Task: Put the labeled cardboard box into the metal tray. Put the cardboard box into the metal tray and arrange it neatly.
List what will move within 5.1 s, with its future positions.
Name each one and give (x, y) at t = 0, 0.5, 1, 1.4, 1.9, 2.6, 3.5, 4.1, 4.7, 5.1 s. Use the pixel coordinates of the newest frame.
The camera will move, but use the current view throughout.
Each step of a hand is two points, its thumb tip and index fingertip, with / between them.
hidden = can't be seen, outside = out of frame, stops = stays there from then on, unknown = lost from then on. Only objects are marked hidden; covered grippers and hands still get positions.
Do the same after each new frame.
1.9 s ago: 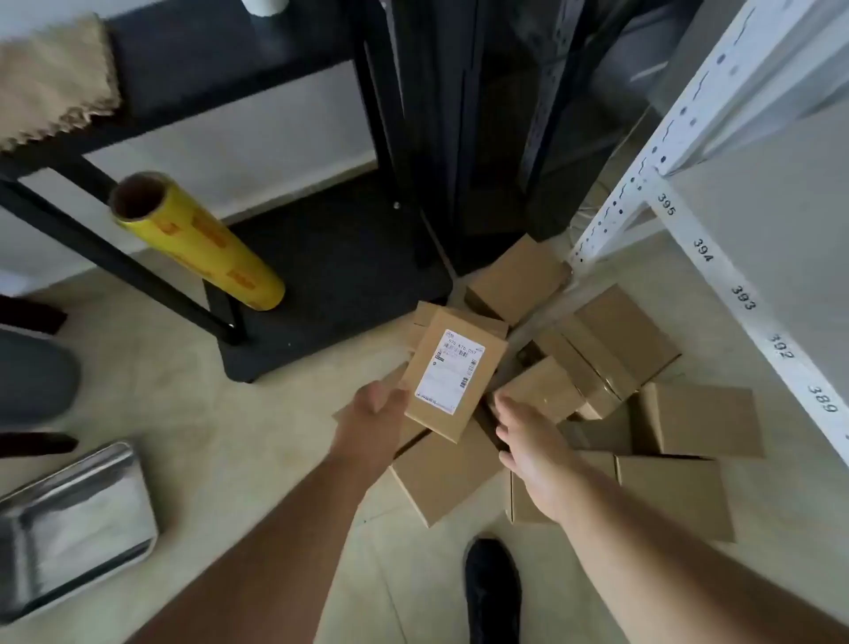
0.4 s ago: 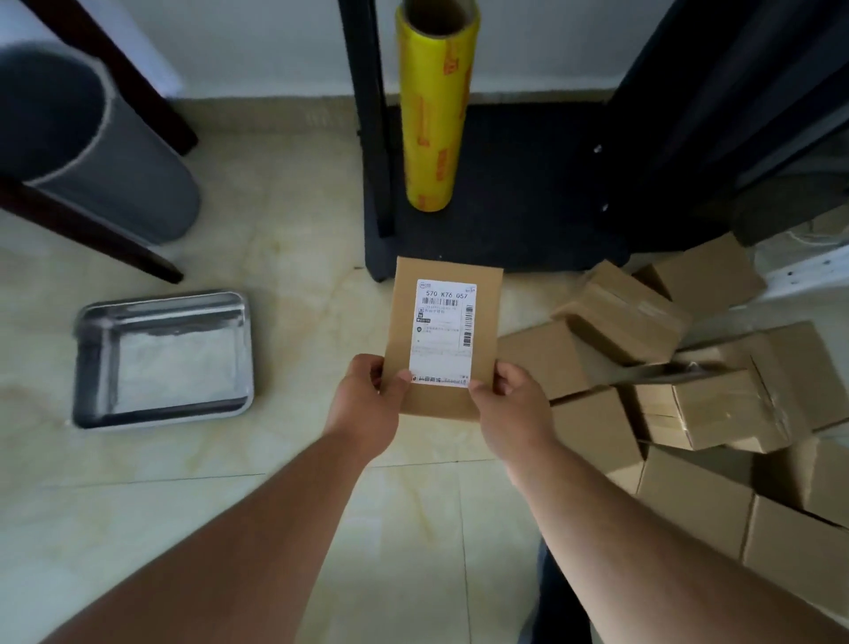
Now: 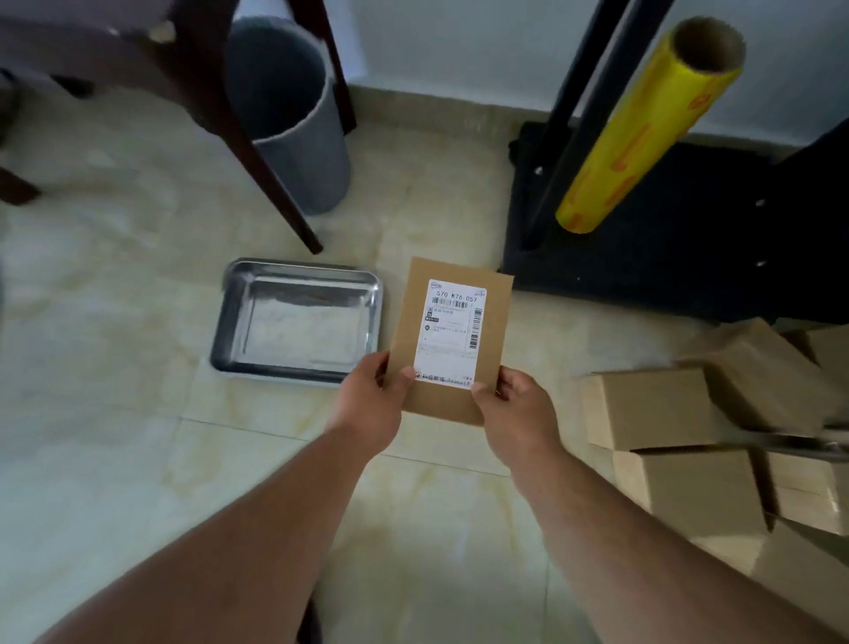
cardboard box with white shipping label: (450, 340) (341, 323) (308, 315) (302, 320) (298, 324) (295, 321) (254, 317) stops
left hand: (406, 364)/(400, 356) (246, 341)/(247, 334) (220, 323)/(224, 319) (217, 326)/(220, 323) (216, 331)/(216, 327) (215, 332)/(212, 326) (348, 334)/(325, 321) (576, 395)/(536, 369) (777, 488)/(723, 449) (830, 563)/(771, 516)
right hand: (477, 382)/(476, 374) (317, 350)/(321, 348) (284, 329)/(283, 330) (275, 329)/(276, 332) (271, 335)/(274, 335) (263, 334)/(266, 334) (400, 348)/(424, 344) (632, 418)/(639, 420) (841, 532)/(828, 537) outside

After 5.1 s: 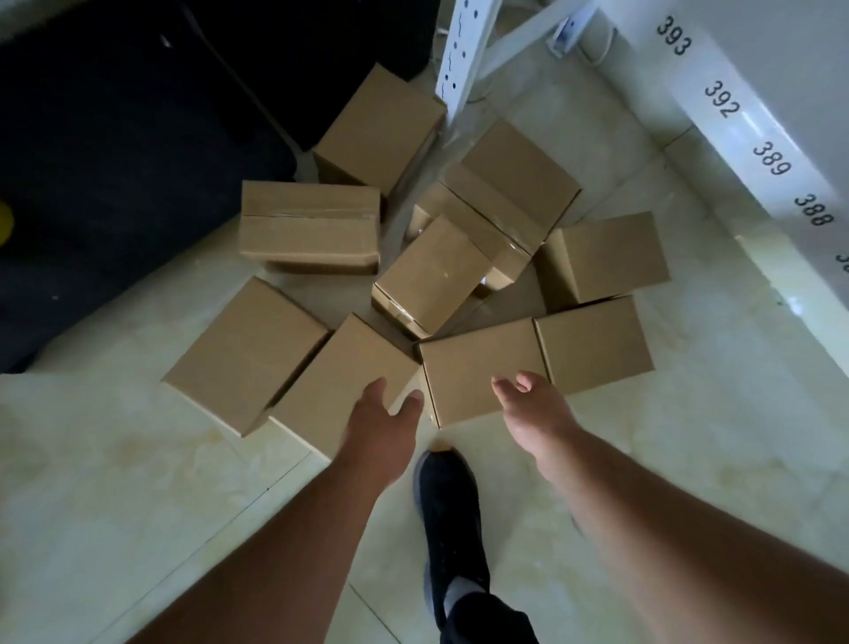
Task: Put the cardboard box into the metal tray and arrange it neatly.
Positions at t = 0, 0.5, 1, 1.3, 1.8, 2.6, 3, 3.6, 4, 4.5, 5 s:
brown cardboard box: (483, 370) (483, 370) (481, 378) (496, 394) (438, 411) (211, 420) (71, 439) outside outside outside outside
left hand: (415, 386)/(380, 372) (451, 386)/(420, 381) (451, 390)/(438, 387) (460, 409)/(445, 411) (356, 450)/(293, 392) (119, 500)/(112, 485) outside outside outside outside outside
right hand: (497, 371)/(518, 371) (522, 364)/(541, 364) (525, 361)/(546, 359) (548, 368)/(571, 367) (489, 383)/(496, 370) (139, 346)/(178, 300) outside/(106, 328) outside outside outside outside

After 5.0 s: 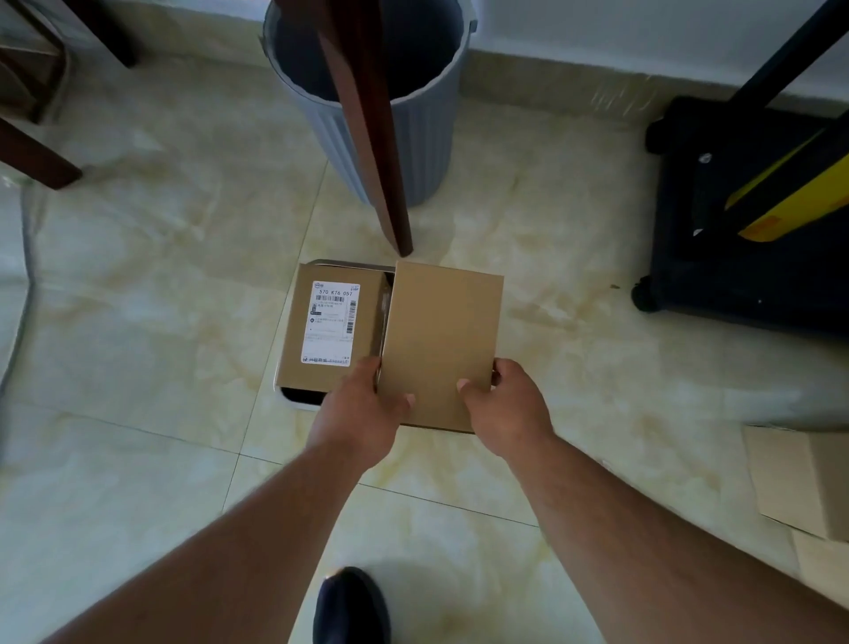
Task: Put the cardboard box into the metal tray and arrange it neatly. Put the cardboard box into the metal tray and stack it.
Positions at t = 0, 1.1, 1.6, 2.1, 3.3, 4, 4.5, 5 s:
left hand: (407, 392)/(389, 366) (385, 386)/(380, 345) (390, 386)/(389, 346) (395, 387)/(393, 360) outside outside outside outside
right hand: (466, 376)/(478, 368) (454, 371)/(463, 356) (454, 372)/(464, 355) (452, 374)/(468, 359) outside outside outside outside

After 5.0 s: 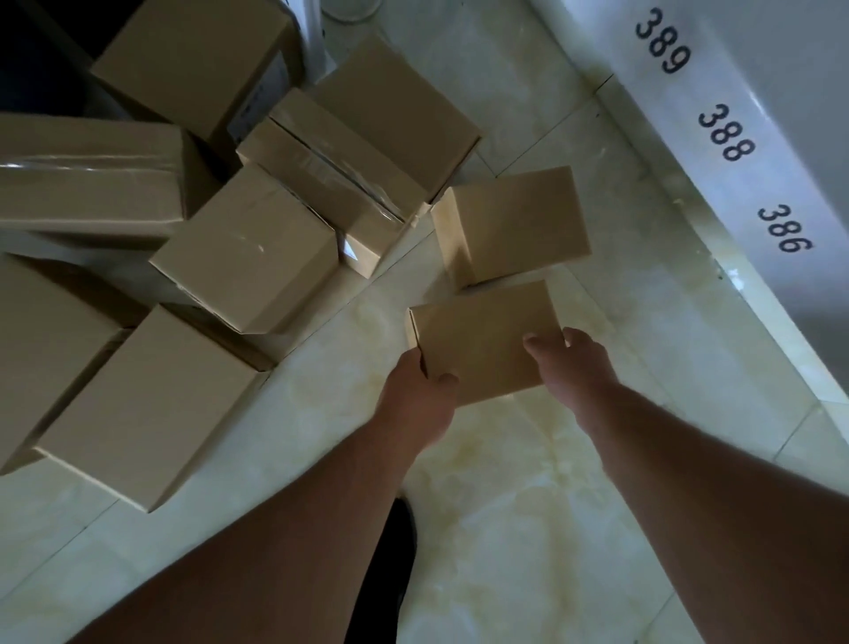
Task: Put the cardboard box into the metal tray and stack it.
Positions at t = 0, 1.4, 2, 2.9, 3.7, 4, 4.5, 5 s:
brown cardboard box: (486, 341) outside outside outside outside outside outside outside
left hand: (452, 369)/(433, 353) outside unknown

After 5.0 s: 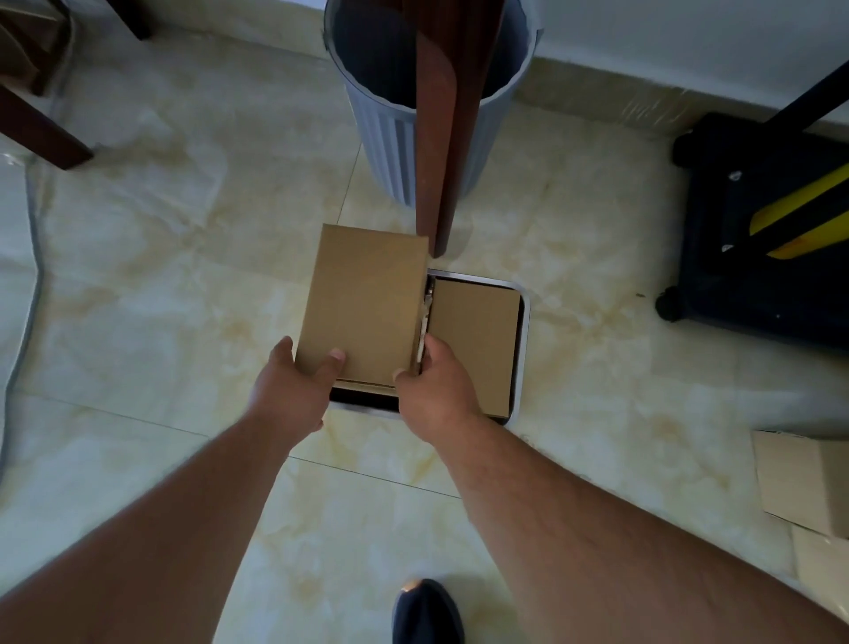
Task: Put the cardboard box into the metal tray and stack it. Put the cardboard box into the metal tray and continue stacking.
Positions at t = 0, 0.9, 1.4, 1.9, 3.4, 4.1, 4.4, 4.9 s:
brown cardboard box: (363, 305) (328, 292) stops
left hand: (337, 345)/(294, 338) (663, 431)/(556, 404) outside outside outside outside outside outside
right hand: (399, 371)/(408, 339) (729, 440)/(711, 425) outside outside outside outside outside outside

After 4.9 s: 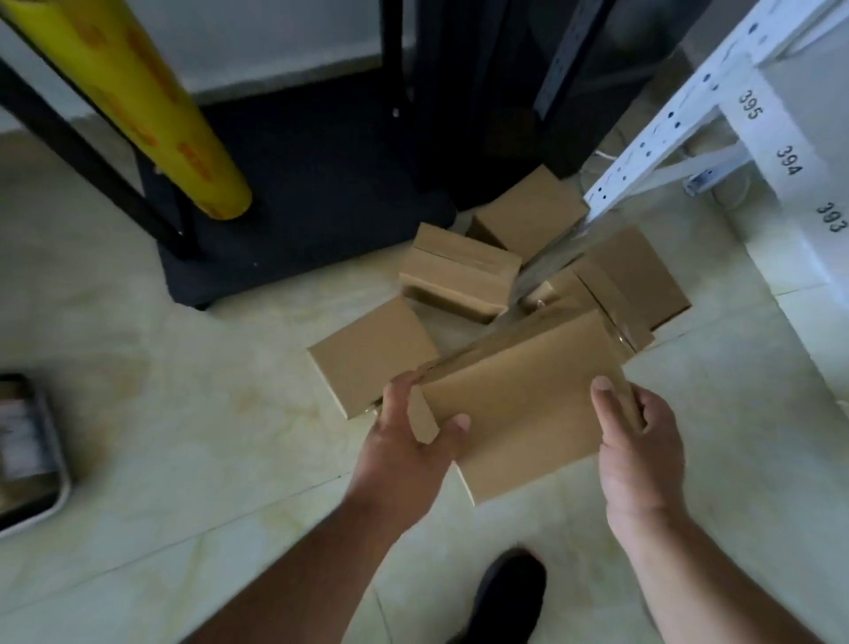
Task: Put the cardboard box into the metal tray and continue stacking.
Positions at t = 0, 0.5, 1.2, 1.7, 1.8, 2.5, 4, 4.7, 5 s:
brown cardboard box: (527, 404) (293, 418) (64, 445) outside outside outside outside outside outside
left hand: (468, 417)/(430, 374) (252, 477)/(228, 409) (37, 527)/(3, 469) outside outside outside outside outside outside
right hand: (600, 375)/(610, 387) (344, 356)/(391, 333) (92, 460)/(131, 431) outside outside outside outside outside outside

